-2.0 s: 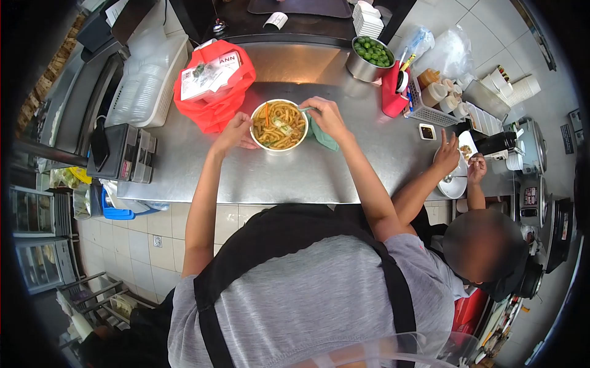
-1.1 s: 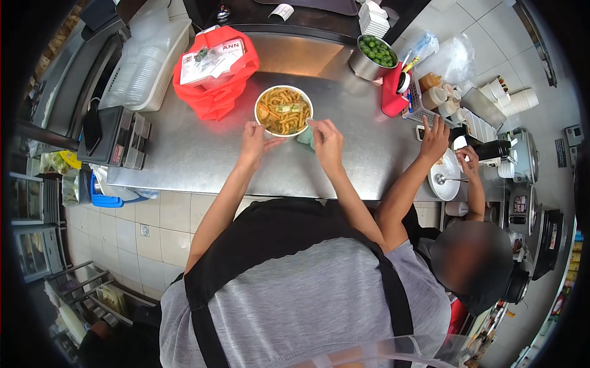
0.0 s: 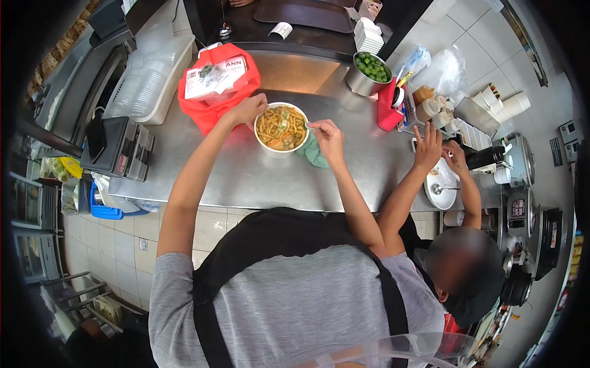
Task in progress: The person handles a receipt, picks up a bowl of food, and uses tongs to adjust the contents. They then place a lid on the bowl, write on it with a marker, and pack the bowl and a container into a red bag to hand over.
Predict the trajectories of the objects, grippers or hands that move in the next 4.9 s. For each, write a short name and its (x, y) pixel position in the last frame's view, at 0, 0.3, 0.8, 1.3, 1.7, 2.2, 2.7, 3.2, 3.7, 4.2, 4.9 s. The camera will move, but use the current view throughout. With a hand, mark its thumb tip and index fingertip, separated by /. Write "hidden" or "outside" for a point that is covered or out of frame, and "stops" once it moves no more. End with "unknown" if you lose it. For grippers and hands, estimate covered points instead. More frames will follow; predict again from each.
green cloth: (313, 151) (309, 156) (307, 154) (310, 151) (301, 155) (296, 155) (294, 156) (315, 165) (322, 160) stops
left hand: (267, 105)/(264, 108) (260, 115)/(258, 118) (260, 124)/(259, 127) (260, 124)/(259, 126) (261, 129)/(262, 131) (271, 141)/(269, 144) (286, 158)/(281, 159) (309, 172)/(307, 151) (179, 127)/(182, 104) (151, 67)/(153, 56) (143, 72)/(144, 66)
right hand: (316, 131)/(311, 126) (317, 145)/(311, 138) (318, 140)/(311, 133) (318, 134)/(314, 128) (308, 145)/(306, 139) (305, 143)/(301, 137) (307, 146)/(303, 138) (330, 159)/(326, 152) (315, 99)/(316, 81) (165, 48)/(165, 46) (155, 31)/(154, 25)

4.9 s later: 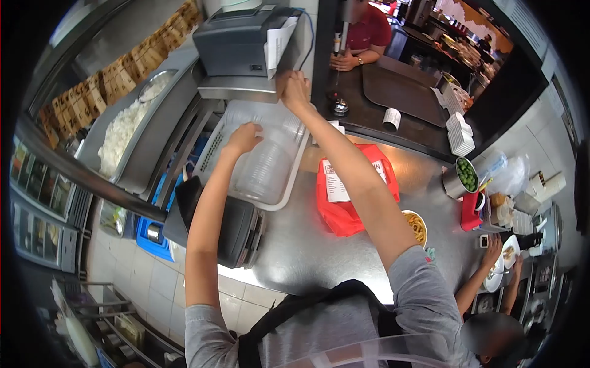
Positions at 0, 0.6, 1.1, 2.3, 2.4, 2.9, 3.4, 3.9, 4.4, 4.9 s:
clear round plastic lid: hidden hidden (323, 114) (407, 231) (407, 231) (405, 231) (421, 227) stops
left hand: (260, 140)/(259, 131) (271, 90)/(270, 90) (305, 136)/(302, 128) (405, 217)/(403, 207) (407, 217)/(406, 204) (408, 217)/(408, 203) (422, 211)/(417, 196) (481, 223)/(474, 225) (474, 220)/(470, 219) (461, 198)/(459, 183)
right hand: (282, 92)/(280, 83) (280, 107)/(276, 97) (351, 104)/(347, 98) (425, 226)/(434, 213) (423, 225)/(431, 210) (414, 224)/(421, 206) (462, 242)/(472, 237) (485, 221)/(492, 220) (474, 290)/(479, 289) (465, 274)/(461, 271)

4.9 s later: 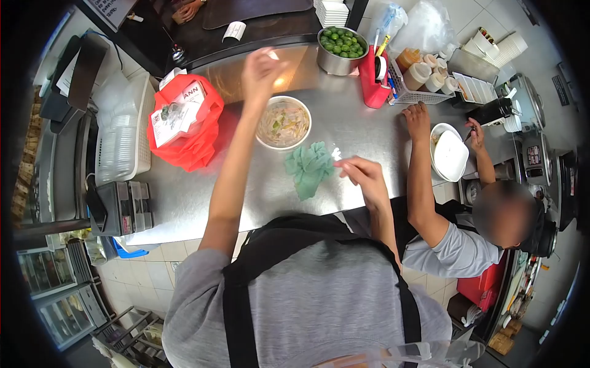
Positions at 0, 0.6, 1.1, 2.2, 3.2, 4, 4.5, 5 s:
white paper bowl of noodles: (283, 123) (270, 126) (263, 129) (242, 140) (242, 140) (255, 143) stops
clear round plastic lid: (283, 122) (269, 125) (263, 128) (242, 139) (242, 139) (254, 142) stops
yellow marker: (382, 46) (382, 46) (382, 46) (311, 133) (265, 154) (274, 114) stops
black marker cap: hidden hidden hidden (292, 169) (234, 154) (228, 149) stops
left hand: (289, 67)/(275, 52) (241, 126)/(225, 121) (226, 139)/(239, 134) (295, 175)/(284, 179) (250, 157)/(243, 154) (253, 149)/(237, 150) stops
right hand: (345, 166)/(338, 164) (291, 129)/(291, 128) (316, 85)/(307, 88) (313, 105)/(314, 139) (262, 153)/(259, 145) (255, 127)/(264, 127) stops

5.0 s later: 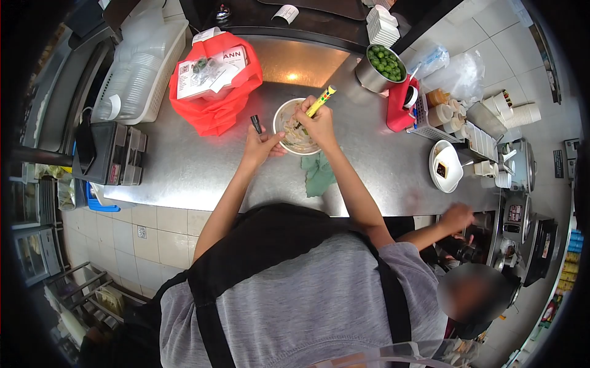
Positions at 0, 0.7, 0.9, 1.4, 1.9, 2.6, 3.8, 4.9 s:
white paper bowl of noodles: (299, 127) (297, 128) (297, 127) (302, 126) (302, 127) (282, 140) stops
clear round plastic lid: (299, 126) (297, 127) (296, 127) (302, 125) (302, 126) (283, 139) stops
yellow marker: (316, 105) (324, 103) (324, 102) (325, 101) (325, 101) (325, 104) hidden (416, 76)
black marker cap: (256, 124) (256, 123) (255, 124) (256, 124) (256, 124) (297, 130) hidden hidden
red carrier bag: (215, 94) (215, 94) (215, 94) (215, 94) (215, 94) (215, 94) (213, 103) (208, 131)
white printed takeout box: (211, 73) (211, 73) (211, 73) (211, 73) (211, 73) (211, 73) (209, 83) (211, 109)
small clear packet of limes and sauce: (204, 66) (204, 66) (204, 66) (204, 66) (204, 66) (204, 66) (204, 77) (203, 103)
left hand: (283, 132)/(265, 128) (283, 133)/(264, 128) (282, 133)/(264, 128) (283, 133)/(265, 129) (283, 132)/(264, 128) (304, 136)/(292, 129) (229, 154)/(217, 144) (196, 131)/(183, 143)
right hand: (297, 109)/(307, 115) (303, 107)/(311, 112) (304, 107)/(312, 112) (307, 106)/(315, 111) (308, 105)/(315, 110) (298, 107)/(309, 108) (361, 114)/(357, 116) (266, 103)/(261, 88)

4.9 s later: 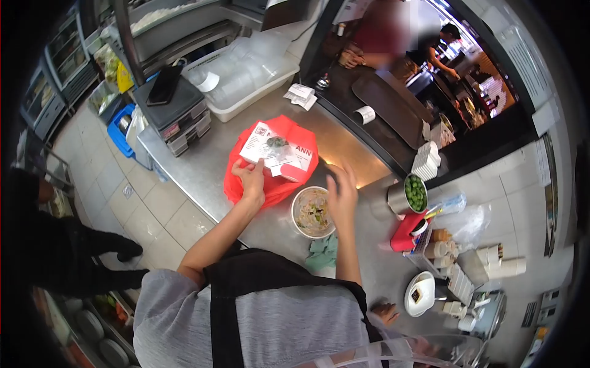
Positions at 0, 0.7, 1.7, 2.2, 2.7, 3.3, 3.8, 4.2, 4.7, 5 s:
white paper bowl of noodles: (315, 213) (315, 213) (315, 213) (315, 213) (315, 213) (312, 221) (277, 174) (249, 178) (247, 174) (247, 180)
clear round plastic lid: (315, 212) (315, 212) (315, 212) (315, 212) (315, 212) (312, 220) (277, 173) (250, 177) (247, 171) (248, 177)
red carrier bag: (270, 167) (271, 165) (279, 163) (279, 163) (272, 165) (272, 168) (279, 152) (264, 165) (251, 177) (262, 184)
white printed takeout box: (277, 152) (278, 150) (350, 148) (364, 174) (355, 177) stops
small clear packet of limes and sauce: (277, 144) (279, 142) (347, 140) (361, 170) (351, 176) stops
lidded white bowl of food: hidden hidden (276, 152) (276, 152) (276, 152) (276, 152) (276, 152) (276, 152) (276, 152) (291, 176)
left hand: (261, 160)/(242, 160) (257, 150)/(253, 150) (316, 135)/(314, 130) (301, 167)/(302, 147) (255, 183)/(238, 157) (236, 183)/(214, 184) (237, 203)/(234, 198) (219, 195)/(223, 195) (214, 174)/(222, 172) (206, 165)/(207, 163)
right hand: (330, 179)/(334, 167) (319, 132)/(317, 128) (378, 165)/(364, 166) (375, 193)/(368, 192) (354, 201)/(355, 200) (328, 239)/(328, 243) (298, 195)/(296, 194) (273, 187)/(275, 191) (287, 151)/(293, 144) (321, 170)/(321, 157)

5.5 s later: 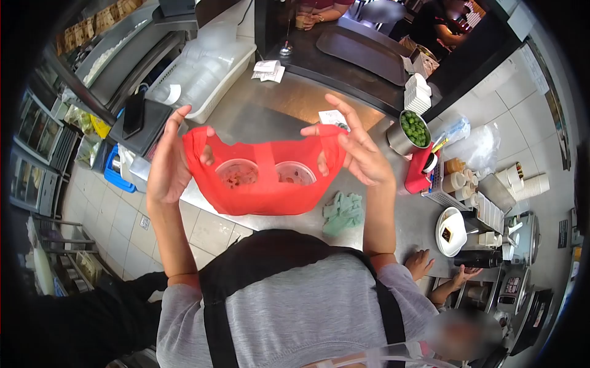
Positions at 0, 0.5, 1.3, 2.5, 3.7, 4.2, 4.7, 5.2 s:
red carrier bag: (265, 177) (266, 167) (256, 163) (260, 166) (246, 176) (244, 178) (257, 183) (266, 144)
white printed takeout box: (335, 122) (335, 122) (335, 122) (340, 135) (227, 141) (246, 179) (229, 178) (251, 125)
small clear packet of limes and sauce: (340, 126) (340, 126) hidden (298, 155) hidden hidden hidden hidden
lidded white bowl of food: (295, 176) (294, 164) hidden (292, 163) hidden hidden hidden hidden
left hand: (172, 128)/(192, 110) (192, 155)/(200, 127) (187, 156)/(204, 121) (179, 159)/(199, 126) (152, 152)/(177, 132) (180, 157)/(201, 130) (186, 169)/(205, 143) (194, 78)/(222, 71)
right hand: (340, 136)/(328, 101) (346, 121)/(355, 110) (273, 179)/(263, 170) (334, 154)/(340, 121) (243, 179)/(227, 128) (267, 202)/(238, 169) (319, 178)/(320, 153) (337, 119)/(346, 111)

